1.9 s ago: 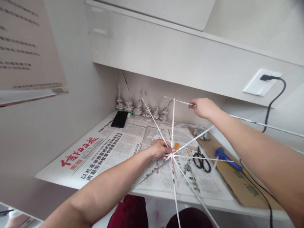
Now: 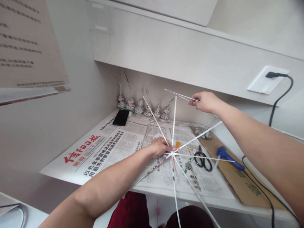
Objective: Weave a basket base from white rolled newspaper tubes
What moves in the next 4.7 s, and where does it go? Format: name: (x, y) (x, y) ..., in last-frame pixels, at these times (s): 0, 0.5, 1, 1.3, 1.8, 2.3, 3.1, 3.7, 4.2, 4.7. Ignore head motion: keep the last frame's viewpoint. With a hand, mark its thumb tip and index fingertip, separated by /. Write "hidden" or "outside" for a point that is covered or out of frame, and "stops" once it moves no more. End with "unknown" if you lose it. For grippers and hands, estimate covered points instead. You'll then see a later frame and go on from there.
star-shaped base of crossed newspaper tubes: (172, 154) (172, 154) (172, 152) (172, 152) (170, 147) (168, 147) (167, 152) stops
long folded newspaper weaving tube: (186, 98) (186, 97) (184, 107) (185, 134) (190, 146) (182, 148) (180, 151) (179, 153) (175, 151) (174, 152)
left hand: (180, 150)/(175, 150) (180, 149)/(175, 150) (179, 148)/(175, 150) (179, 151)/(176, 149) (171, 134)/(173, 144) (173, 137)/(170, 144) (166, 158)/(165, 143) (167, 159)/(164, 146) (167, 156)/(165, 147) (166, 154)/(165, 149)
right hand: (194, 104)/(190, 105) (193, 104)/(189, 105) (195, 111)/(191, 113) (201, 136)/(197, 140) (204, 149)/(199, 153) (181, 150)/(176, 144) (179, 153)/(173, 149) (180, 153)/(172, 151) (174, 150)/(169, 149) (174, 151)/(169, 150)

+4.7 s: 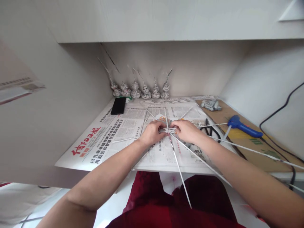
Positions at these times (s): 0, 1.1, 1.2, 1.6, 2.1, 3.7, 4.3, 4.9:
long folded newspaper weaving tube: (176, 130) (176, 130) (176, 130) (176, 131) (179, 131) (184, 128) (184, 119) (185, 122)
left hand: (168, 134)/(166, 129) (167, 134)/(166, 130) (167, 134)/(166, 131) (168, 134)/(171, 131) (166, 131)/(170, 131) (175, 126)/(170, 125) (171, 127)/(168, 124) (171, 128)/(168, 125)
right hand: (177, 130)/(171, 130) (176, 128)/(170, 129) (176, 128)/(170, 129) (178, 130)/(171, 129) (174, 132)/(175, 130) (181, 126)/(179, 128) (186, 116)/(182, 119) (184, 122)/(182, 124)

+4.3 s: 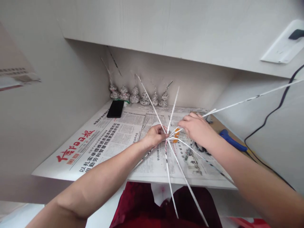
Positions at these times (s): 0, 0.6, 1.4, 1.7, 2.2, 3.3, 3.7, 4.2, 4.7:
star-shaped base of crossed newspaper tubes: (167, 138) (164, 138) stops
long folded newspaper weaving tube: (183, 129) (183, 133) (185, 139) (185, 135) (183, 132) (181, 144) (182, 141) stops

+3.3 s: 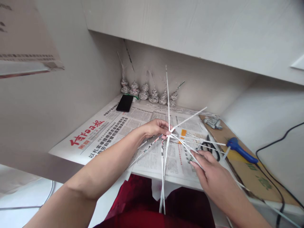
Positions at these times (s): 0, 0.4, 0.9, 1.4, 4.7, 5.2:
left hand: (173, 135)/(173, 131) (174, 136)/(174, 131) (174, 136)/(174, 132) (174, 137)/(174, 133) (171, 129)/(170, 126) (172, 129)/(170, 126)
right hand: (195, 162)/(190, 152) (192, 161)/(193, 148) (192, 159)/(194, 147) (202, 157)/(202, 142) (196, 187)/(203, 196) (211, 194)/(209, 196)

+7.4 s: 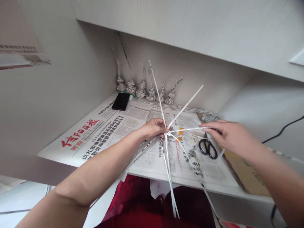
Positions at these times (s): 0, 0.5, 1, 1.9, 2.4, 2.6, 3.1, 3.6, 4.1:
long folded newspaper weaving tube: (187, 130) (188, 135) (186, 141) (183, 135) (184, 144) (185, 137) (178, 142) (177, 142) (174, 141)
left hand: (173, 132)/(170, 129) (175, 135)/(171, 133) (175, 134)/(172, 133) (172, 141)/(174, 133) (171, 141)/(172, 137) (171, 140)/(172, 135) (173, 135)/(171, 132) (171, 136)/(171, 132) (170, 134)/(170, 130)
right hand: (204, 129)/(199, 128) (215, 128)/(213, 130) (191, 144)/(190, 148) (179, 135)/(176, 137) (181, 149)/(175, 141) (180, 141)/(176, 137) (173, 136)/(172, 135) (173, 136)/(172, 139) (168, 134)/(168, 136)

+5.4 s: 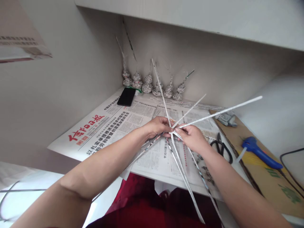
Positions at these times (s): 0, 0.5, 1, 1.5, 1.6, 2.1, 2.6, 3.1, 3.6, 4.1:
star-shaped base of crossed newspaper tubes: (172, 132) (173, 132) (175, 136) (180, 132) (179, 133) (176, 135) (178, 136) (174, 131) (175, 134) (174, 133)
long folded newspaper weaving tube: (181, 138) (184, 139) (190, 145) (196, 144) (195, 144) (191, 147) (193, 152) (191, 146) (190, 153) (189, 151)
left hand: (177, 132)/(176, 128) (179, 133)/(176, 129) (185, 138)/(180, 132) (188, 130)/(183, 127) (187, 132)/(182, 128) (185, 136)/(178, 131) (188, 139)/(182, 133) (182, 131)/(181, 127) (184, 135)/(181, 130) (185, 134)/(177, 133)
right hand: (175, 129)/(174, 132) (175, 131)/(175, 135) (177, 135)/(176, 135) (185, 135)/(184, 132) (184, 135)/(183, 133) (182, 140)/(180, 134) (189, 152)/(183, 145) (192, 157)/(194, 152) (180, 140)/(183, 139) (175, 136)/(179, 136)

